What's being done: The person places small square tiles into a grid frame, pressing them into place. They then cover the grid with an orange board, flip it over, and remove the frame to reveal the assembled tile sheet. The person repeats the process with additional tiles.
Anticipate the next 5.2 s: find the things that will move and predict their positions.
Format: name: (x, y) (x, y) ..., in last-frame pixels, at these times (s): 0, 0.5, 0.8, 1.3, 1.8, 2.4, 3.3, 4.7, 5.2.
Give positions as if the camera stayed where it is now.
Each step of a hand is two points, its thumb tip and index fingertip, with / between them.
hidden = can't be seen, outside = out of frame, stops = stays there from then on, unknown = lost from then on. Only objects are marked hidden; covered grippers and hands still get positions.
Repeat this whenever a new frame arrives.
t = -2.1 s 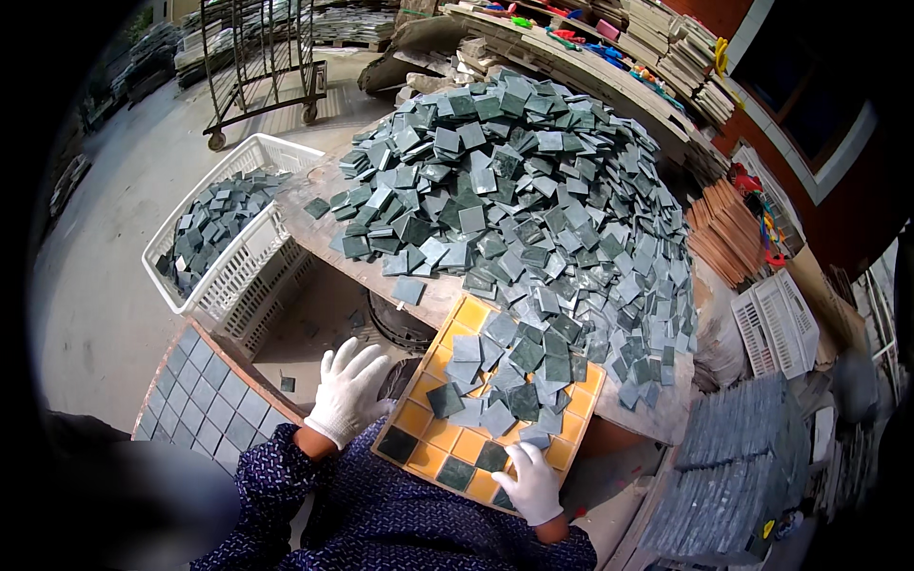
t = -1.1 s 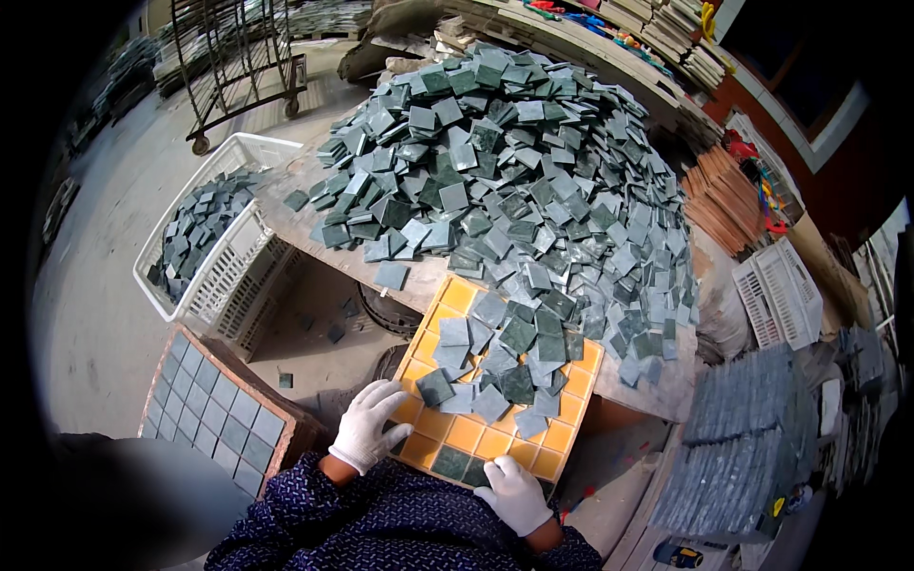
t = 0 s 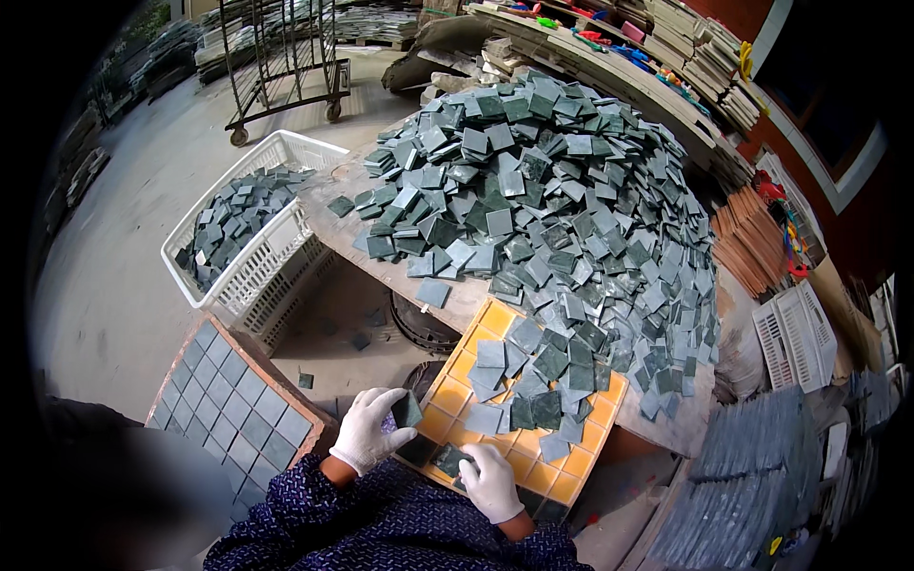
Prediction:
dark green square tile: (407, 411) (378, 415) (369, 409) (424, 403) (437, 426) hidden hidden (431, 426) (429, 421)
left hand: (411, 432)/(403, 391) (388, 436)/(375, 394) (379, 432)/(365, 391) (413, 414)/(425, 403) (429, 429)/(432, 411) (429, 432)/(426, 427) (446, 441)/(447, 432) (388, 426)/(387, 422) (405, 435)/(403, 428)
right hand: (459, 462)/(461, 447) (437, 469)/(437, 446) (419, 463)/(406, 447) (462, 443)/(470, 407) (451, 436)/(447, 422) (434, 445)/(436, 431) (439, 461)/(446, 416) (434, 452)/(449, 416) (434, 447)/(437, 420)

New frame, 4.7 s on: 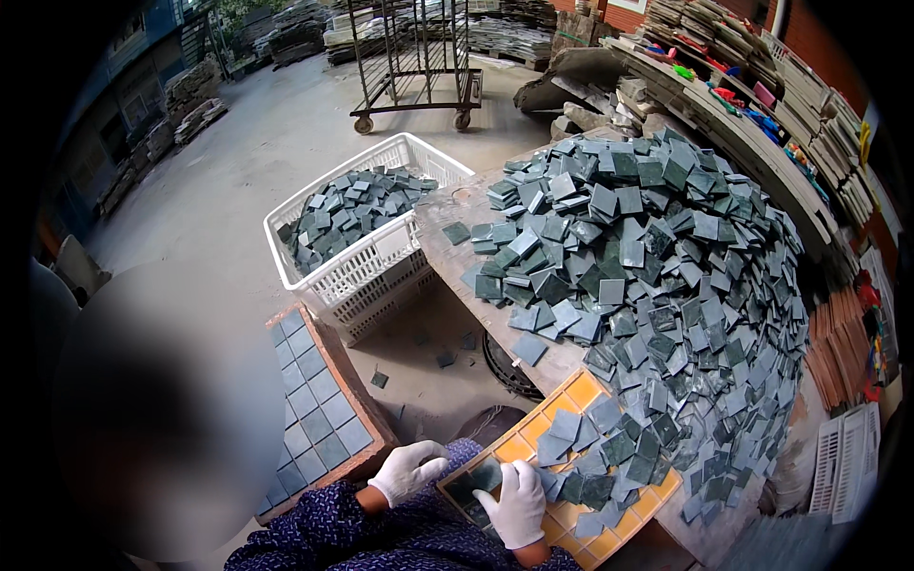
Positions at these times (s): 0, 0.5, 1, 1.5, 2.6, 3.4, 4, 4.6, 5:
grey square tile: (539, 481) (539, 481) (529, 484) (507, 494) (497, 490) (500, 490) (495, 499) hidden hidden
left hand: (444, 460)/(444, 454) (456, 472)/(457, 464) (472, 468)/(475, 448) (468, 466)/(469, 453) (456, 457)/(459, 449) (481, 485)/(486, 474) (493, 506)/(504, 481) (380, 326)/(394, 322) (457, 445)/(460, 432)
right hand: (478, 493)/(505, 467) (480, 489)/(492, 466) (526, 500)/(545, 469) (515, 499)/(521, 486) (501, 479)/(503, 468) (494, 502)/(512, 484) (502, 504)/(510, 496) (556, 478)/(570, 462) (557, 439)/(570, 409)

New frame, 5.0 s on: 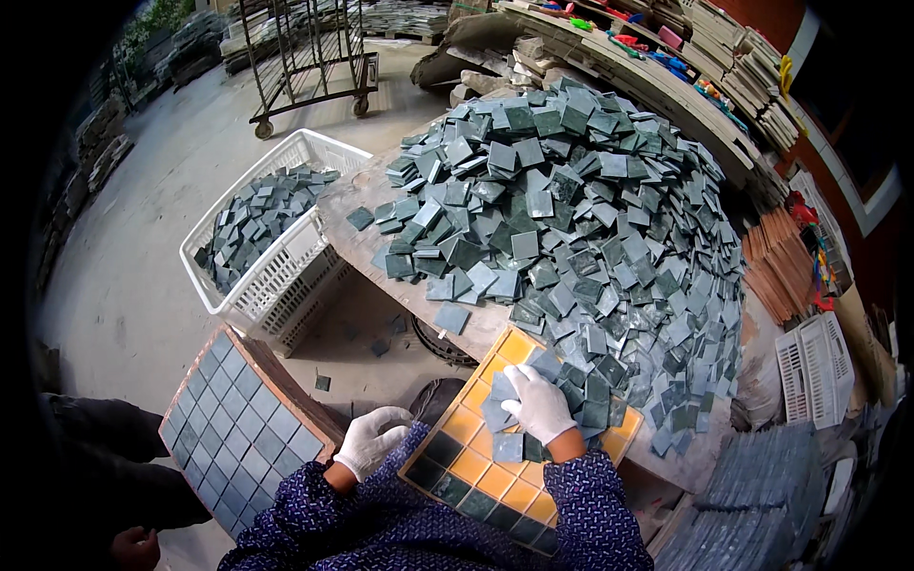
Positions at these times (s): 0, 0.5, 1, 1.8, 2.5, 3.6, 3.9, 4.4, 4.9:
light grey square tile: (504, 385) (393, 421) hidden hidden hidden hidden hidden hidden hidden
blue-grey square tile: (507, 448) (507, 448) (507, 448) (405, 430) hidden hidden hidden hidden hidden
grey-green square tile: (497, 414) (497, 414) (497, 414) (497, 414) (497, 414) (497, 414) (500, 412) (502, 410) (461, 424)
left hand: (407, 430)/(407, 417) (387, 409)/(399, 411) (316, 351)/(333, 347) (397, 420)/(407, 423) (448, 409)/(452, 383) (432, 454)/(449, 433) (429, 448)/(451, 433) (428, 450)/(455, 439) (431, 482)/(444, 446)
right hand: (504, 402)/(510, 370) (463, 463)/(475, 425) (444, 457)/(454, 442) (466, 464)/(470, 450) (512, 461)/(509, 433) (470, 481)/(474, 460) (488, 444)/(498, 426) (502, 423)/(510, 405) (477, 422)/(475, 410)

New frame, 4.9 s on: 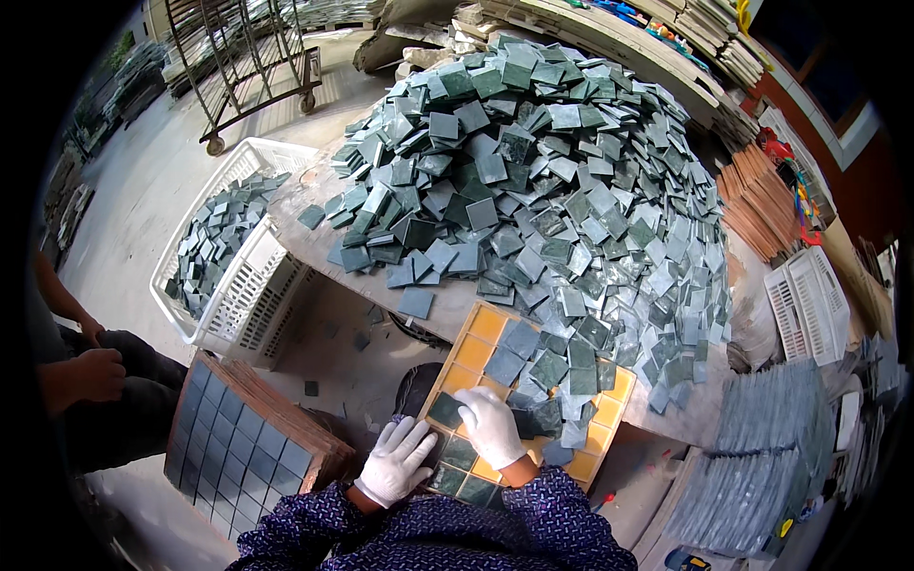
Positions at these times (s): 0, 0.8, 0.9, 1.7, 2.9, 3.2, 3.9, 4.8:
left hand: (429, 473)/(434, 435) (462, 449)/(459, 398) (461, 452)/(457, 401) (506, 441)/(523, 412) (467, 446)/(479, 408) (480, 440)/(497, 406) (151, 308)/(165, 288) (214, 334)/(217, 308)
right hand: (463, 404)/(460, 393) (532, 436)/(548, 398) (533, 435)/(548, 398) (495, 473)/(503, 452) (500, 451)/(512, 421) (509, 441)/(521, 427) (516, 443)/(526, 432) (501, 456)/(508, 444)

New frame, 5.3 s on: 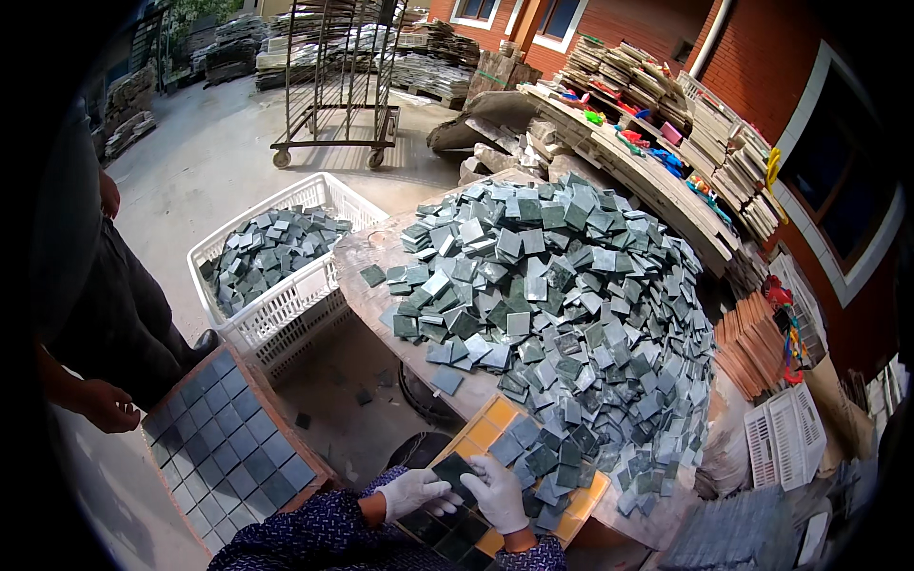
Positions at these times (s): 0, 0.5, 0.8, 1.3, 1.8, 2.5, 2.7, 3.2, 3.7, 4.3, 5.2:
dark green square tile: (454, 473) (464, 454) (462, 453) (460, 452) (460, 452) hidden hidden hidden hidden hidden hidden
blue-grey square tile: hidden hidden hidden (501, 447) (428, 421) (334, 377) hidden hidden hidden hidden hidden
left hand: (449, 486)/(455, 486) (419, 479)/(421, 470) (448, 463)/(470, 449) (405, 478)/(401, 452) (407, 475)/(408, 457) (325, 375)/(334, 363) (249, 265)/(262, 270) (503, 467)/(511, 430) (474, 426)/(477, 412) (481, 532)/(502, 518) (445, 530)/(457, 506)
right hand: (466, 474)/(472, 458) (473, 456)/(477, 449) (510, 458)/(509, 450) (473, 483)/(463, 471) (460, 460)/(473, 449) (488, 506)/(492, 496) (505, 510)/(509, 500) (502, 487)/(524, 480) (499, 473)/(501, 461) (509, 454)/(520, 440) (467, 461)/(473, 454)

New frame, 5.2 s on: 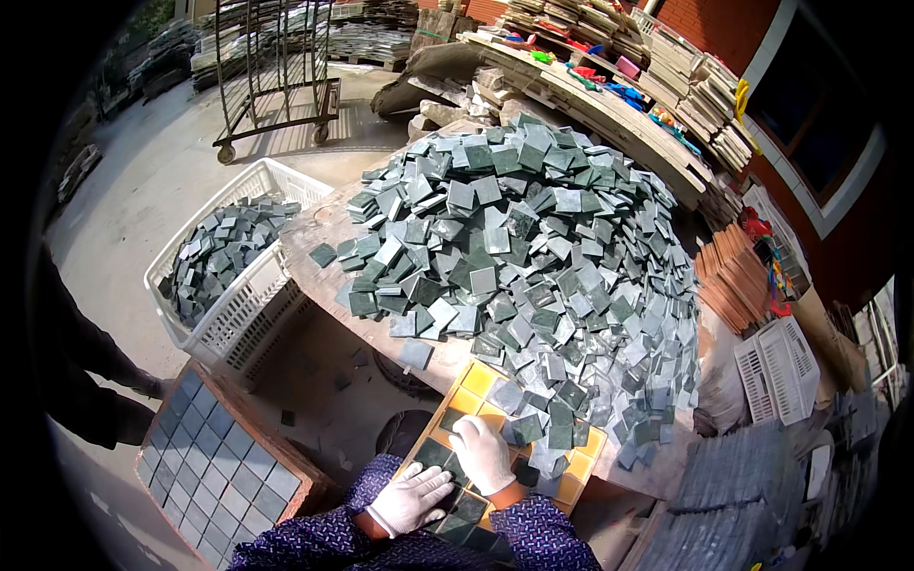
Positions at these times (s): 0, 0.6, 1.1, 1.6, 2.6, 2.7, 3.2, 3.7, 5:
left hand: (443, 512)/(451, 485) (443, 467)/(449, 432) (441, 481)/(441, 439) (471, 524)/(483, 483) (488, 486)/(498, 451) (488, 486)/(498, 449) (490, 490)/(500, 451) (492, 488)/(500, 450) (462, 479)/(478, 458)
right hand: (452, 437)/(457, 429) (468, 440)/(474, 416) (476, 490)/(482, 474) (531, 502)/(537, 493) (538, 457)/(542, 440) (527, 464)/(534, 441) (509, 479)/(515, 454) (511, 481)/(514, 459) (493, 524)/(494, 511)

